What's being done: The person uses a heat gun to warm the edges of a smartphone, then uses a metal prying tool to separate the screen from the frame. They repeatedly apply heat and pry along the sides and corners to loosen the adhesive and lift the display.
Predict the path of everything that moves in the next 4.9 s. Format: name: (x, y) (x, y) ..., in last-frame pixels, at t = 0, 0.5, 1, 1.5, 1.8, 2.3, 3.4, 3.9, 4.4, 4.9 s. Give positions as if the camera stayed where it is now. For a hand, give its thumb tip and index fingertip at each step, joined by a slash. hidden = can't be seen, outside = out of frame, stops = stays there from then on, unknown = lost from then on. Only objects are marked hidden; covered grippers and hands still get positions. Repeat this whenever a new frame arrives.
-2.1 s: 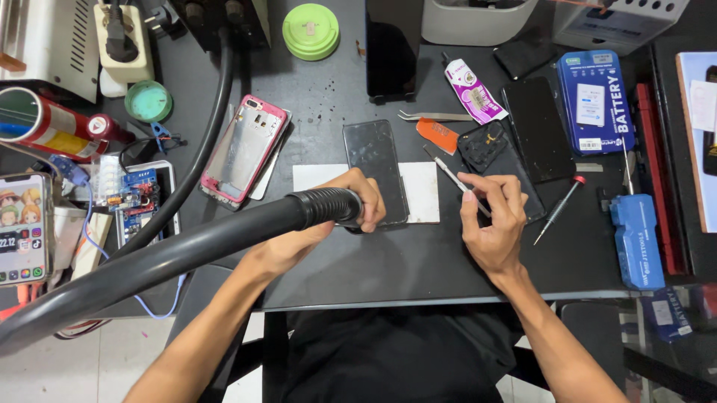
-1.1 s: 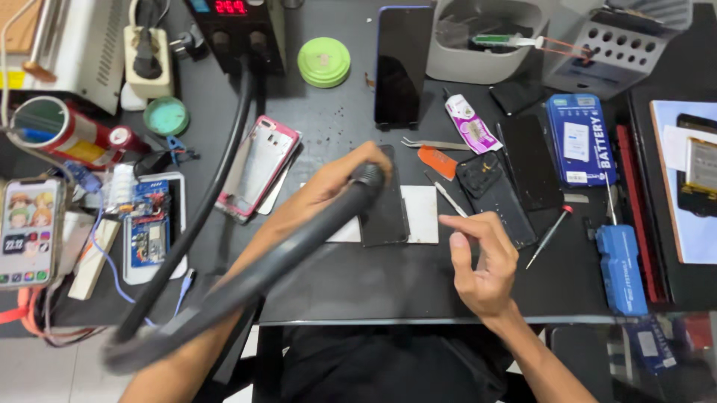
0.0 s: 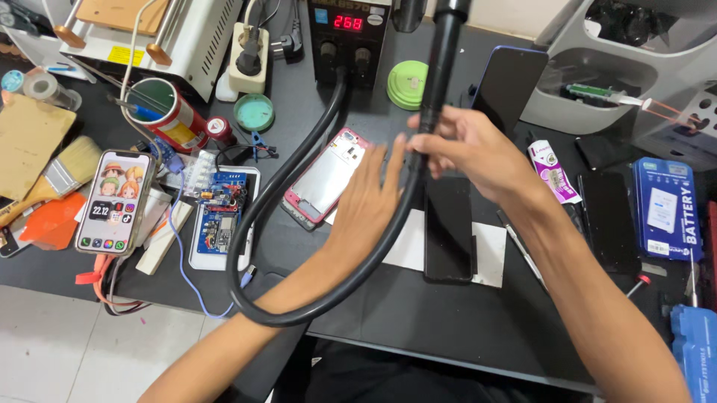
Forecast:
black heat gun with hose: (443, 58) (410, 33) (403, 42) (421, 80) stops
thin flat metal prying blade: (474, 254) (474, 254) (474, 254) (474, 254) (474, 254) (480, 246) (485, 246) (497, 240) stops
left hand: (398, 186)/(396, 139) (444, 313)/(457, 282) (450, 292)/(460, 269) (464, 267)/(464, 233) (472, 293)/(478, 191) (452, 292)/(483, 192) (464, 284)/(464, 191) (471, 282)/(459, 193) (467, 291)/(464, 194) (470, 285)/(457, 197)
right hand: (416, 146)/(408, 132) (393, 97)/(393, 87) (387, 110)/(387, 103) (460, 143)/(465, 121) (528, 220)/(533, 206) (487, 256)/(492, 251) (491, 250)/(492, 249) (516, 236)/(519, 230) (518, 253)/(521, 246) (495, 250)/(499, 243)

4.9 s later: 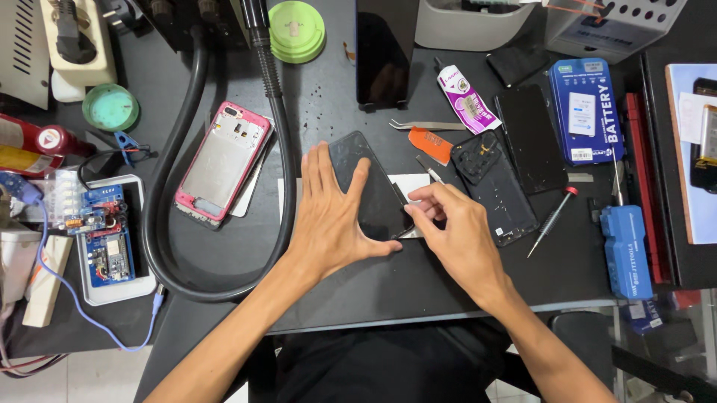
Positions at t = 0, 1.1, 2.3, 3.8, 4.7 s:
black smartphone with cracked screen: (369, 187) (369, 187) (368, 191) (378, 184) (381, 199)
thin flat metal prying blade: (401, 197) (407, 196) (408, 193) (413, 190) (426, 222)
left hand: (395, 250)/(361, 158) (397, 248)/(358, 161) (402, 259)/(353, 164) (409, 238)/(365, 158) (430, 263)/(360, 191)
right hand: (410, 210)/(414, 200) (414, 202)/(414, 201) (428, 208)/(436, 199) (429, 210)/(428, 195) (455, 245)/(448, 231)

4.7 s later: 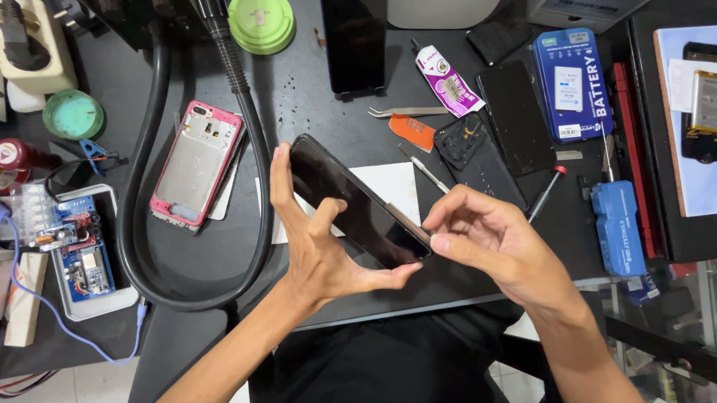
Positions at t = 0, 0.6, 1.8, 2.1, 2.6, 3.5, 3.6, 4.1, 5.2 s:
black smartphone with cracked screen: (357, 204) (353, 218) (357, 191) (352, 188) (351, 195) (353, 195) (353, 195) (347, 194) (346, 198)
thin flat metal prying blade: (408, 223) (406, 245) (443, 195) (407, 200) (394, 197) (390, 199) stops
left hand: (416, 262)/(336, 195) (414, 280)/(330, 214) (401, 244)/(347, 184) (394, 241)/(340, 171) (391, 247)/(338, 181) (392, 248)/(339, 184) (391, 247)/(338, 183) (392, 248)/(369, 171) (395, 246)/(378, 185)
right hand: (439, 243)/(432, 229) (439, 262)/(430, 259) (459, 222)/(461, 210) (425, 219)/(430, 208) (408, 217)/(411, 207) (407, 219)/(408, 208) (405, 219)/(407, 209) stops

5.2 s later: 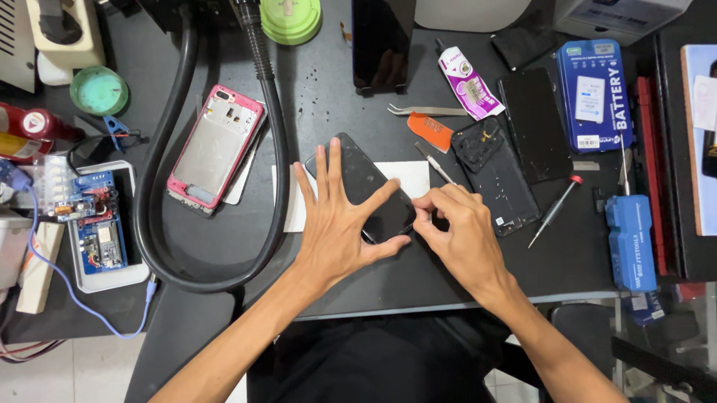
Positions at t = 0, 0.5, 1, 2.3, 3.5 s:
left hand: (407, 241)/(395, 178) (406, 238)/(392, 179) (407, 241)/(391, 180) (405, 243)/(394, 174) (342, 230)/(383, 163)
right hand: (415, 217)/(418, 205) (414, 217)/(417, 206) (410, 212)/(406, 195) (413, 203)/(408, 187) (417, 206)/(417, 194)

